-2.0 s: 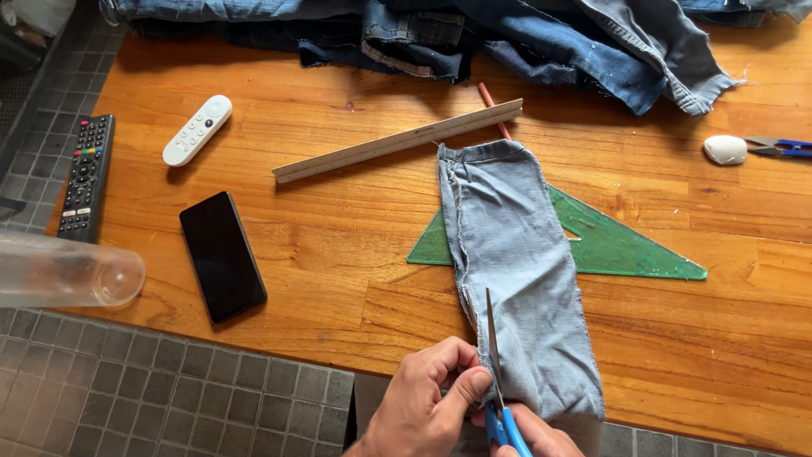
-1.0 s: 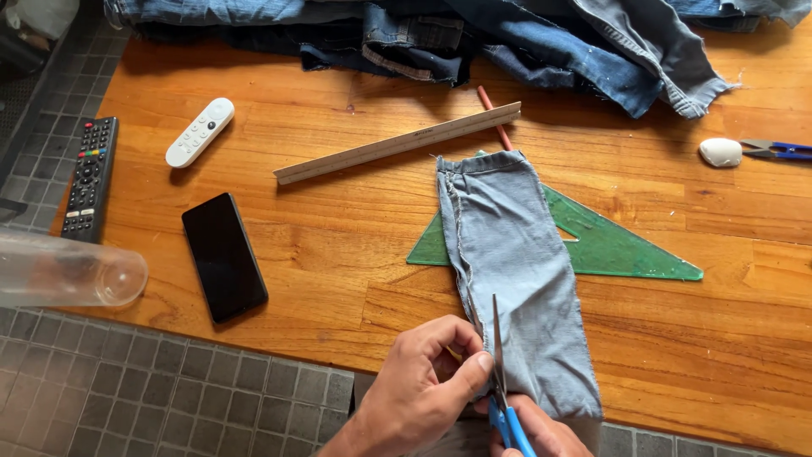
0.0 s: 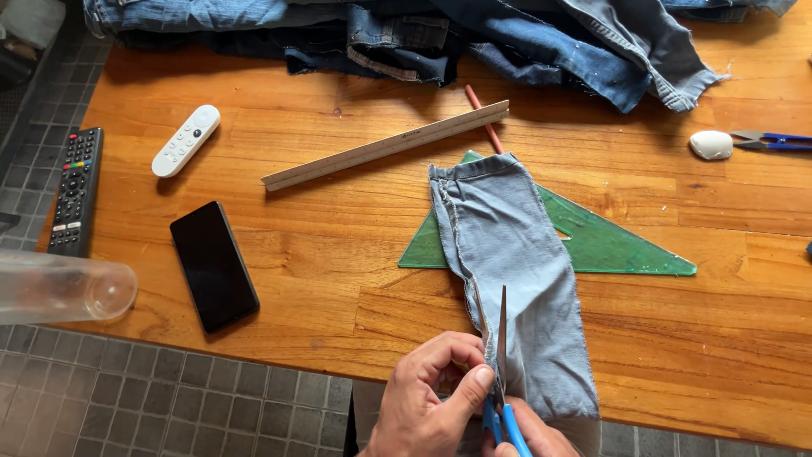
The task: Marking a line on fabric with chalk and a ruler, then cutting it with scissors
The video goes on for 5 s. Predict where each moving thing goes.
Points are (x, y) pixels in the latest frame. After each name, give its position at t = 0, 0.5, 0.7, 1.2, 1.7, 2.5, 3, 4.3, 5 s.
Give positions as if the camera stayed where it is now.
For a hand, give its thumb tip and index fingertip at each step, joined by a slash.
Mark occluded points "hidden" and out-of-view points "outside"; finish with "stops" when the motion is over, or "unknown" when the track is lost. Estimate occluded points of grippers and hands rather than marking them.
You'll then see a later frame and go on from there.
blue-handled scissors: (499, 396) (495, 407) (494, 411) (496, 400) (493, 399) (494, 399) (497, 397) (633, 391) (550, 277)
light blue denim piece: (518, 286) (518, 291) (518, 291) (518, 289) (515, 287) (517, 290) (519, 294) (500, 301) (498, 313)
left hand: (489, 371)/(482, 380) (486, 366)/(476, 374) (474, 350)/(469, 361) (484, 370)/(481, 375) (479, 369)/(478, 370) (486, 378)/(482, 382) (489, 383)/(476, 391) (461, 342)/(442, 352) (471, 355)/(447, 326)
right hand: (497, 439)/(477, 405) (487, 454)/(473, 417) (491, 456)/(476, 427) (497, 447)/(473, 418) (496, 448)/(474, 410) (491, 445)/(478, 417) (492, 443)/(474, 418) (603, 401)/(614, 371) (527, 321)/(583, 268)

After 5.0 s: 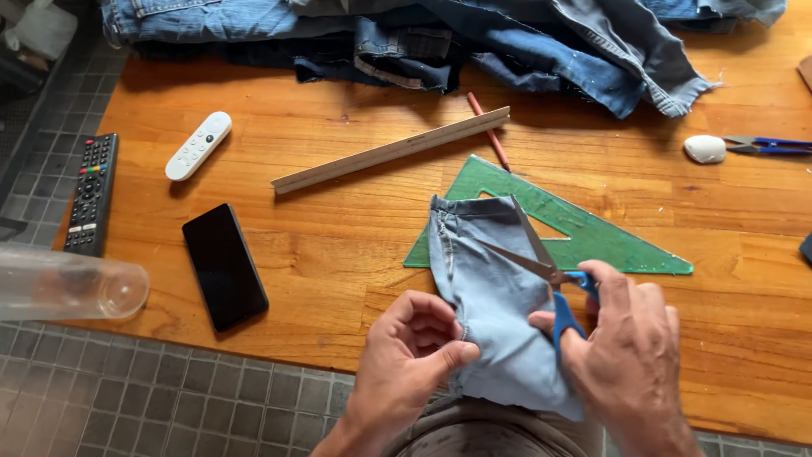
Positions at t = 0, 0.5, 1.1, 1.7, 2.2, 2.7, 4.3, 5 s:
blue-handled scissors: (556, 277) (580, 271) (621, 302) (559, 368) (513, 417) (505, 410) (519, 432) (516, 425)
light blue denim piece: (505, 311) (521, 310) (538, 305) (546, 293) (545, 303) (538, 307) stops
left hand: (479, 351)/(456, 322) (481, 385)/(493, 352) (497, 360)/(510, 327) (502, 356)/(508, 297) (502, 377)/(468, 277) (502, 363)/(494, 366) (509, 387)/(502, 398) (506, 385)/(497, 394)
right hand: (533, 321)/(588, 269) (561, 307)/(614, 257) (588, 329)/(656, 292) unknown

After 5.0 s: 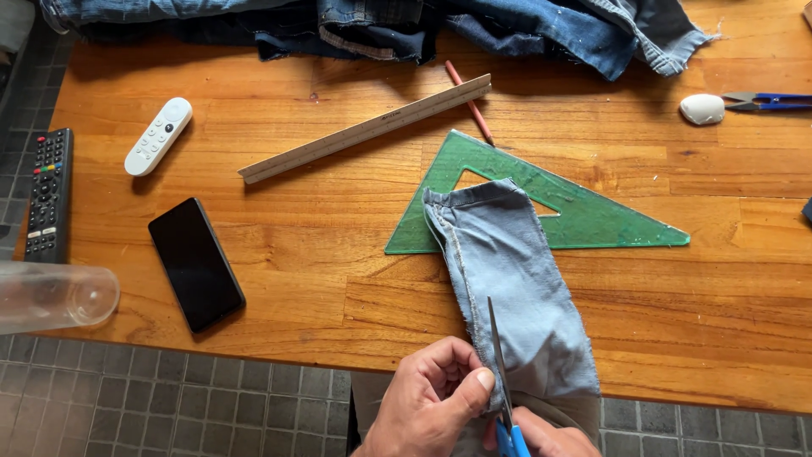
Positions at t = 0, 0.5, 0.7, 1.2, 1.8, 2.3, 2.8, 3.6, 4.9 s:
blue-handled scissors: (507, 408) (506, 403) (504, 406) (504, 398) (502, 395) (506, 391) (506, 389) (505, 386) (514, 385)
light blue denim piece: (523, 294) (514, 302) (514, 305) (518, 309) (522, 313) (530, 313) (526, 314) (530, 313) (544, 324)
left hand: (491, 374)/(484, 383) (492, 384)/(479, 394) (489, 375)/(469, 374) (482, 355)/(477, 365) (484, 365)/(479, 377) (489, 374)/(484, 381) (487, 344)/(481, 343) (485, 336)/(480, 339) (503, 360)/(497, 361)

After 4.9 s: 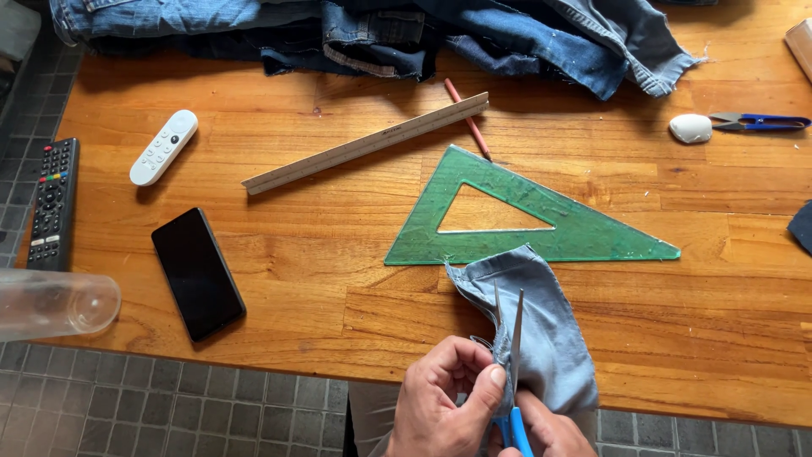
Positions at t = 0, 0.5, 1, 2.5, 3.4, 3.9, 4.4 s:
light blue denim piece: (540, 335) (537, 343) (534, 333) (520, 329) stops
left hand: (501, 371)/(494, 372) (496, 349)/(487, 361) (486, 320)/(493, 280) (485, 360)/(473, 267) (493, 381)/(472, 249) (499, 391)/(477, 250) (501, 396)/(476, 247)

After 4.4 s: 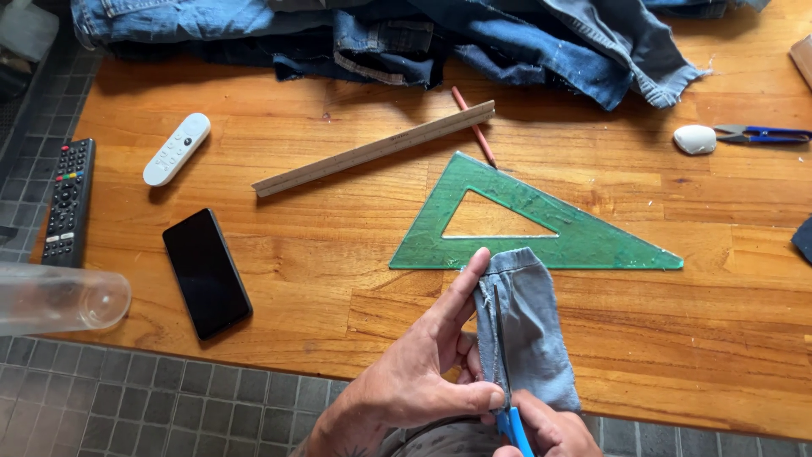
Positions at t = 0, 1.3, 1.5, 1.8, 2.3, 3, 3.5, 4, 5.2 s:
blue-handled scissors: (507, 397) (509, 390) (507, 389) (506, 388) (508, 389) (505, 382) (508, 383) (508, 375) (515, 337)
light blue denim piece: (529, 335) (529, 341) (528, 340) (531, 343) (532, 345) (526, 345) (530, 346) (531, 347) (509, 361)
left hand: (506, 399)/(483, 250) (497, 343)/(481, 354) (494, 338)/(475, 351) (501, 352)/(481, 361) (501, 361)/(481, 373) (491, 338)/(484, 347) (495, 342)/(489, 353) (496, 349)/(486, 355) (508, 311)/(504, 319)
right hand: (496, 447)/(490, 418) (504, 446)/(494, 414) (499, 446)/(496, 421) (498, 443)/(483, 406) (501, 443)/(479, 395) (498, 442)/(487, 402) (500, 444)/(497, 415) (496, 436)/(495, 410) (507, 390)/(480, 327)

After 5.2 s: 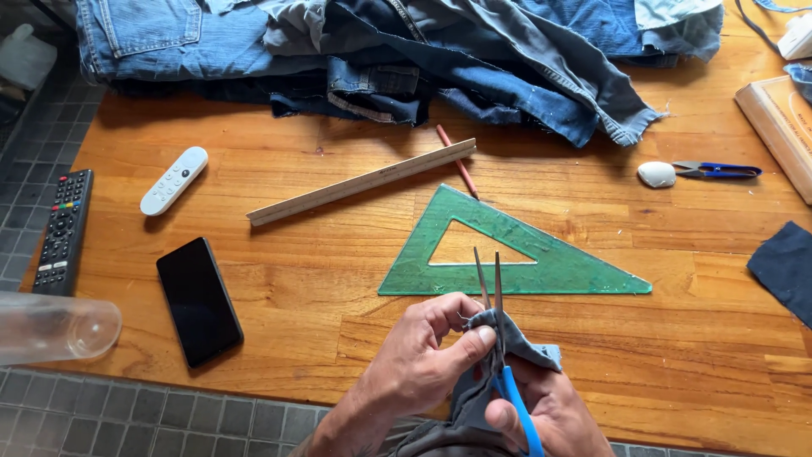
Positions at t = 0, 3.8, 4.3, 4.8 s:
blue-handled scissors: (501, 358) hidden outside (662, 347)
light blue denim piece: (495, 381) (631, 347) (633, 348) (605, 356)
left hand: (493, 333)/(489, 341) (488, 295)/(474, 300) (502, 314)/(550, 301) (539, 280)/(534, 266)

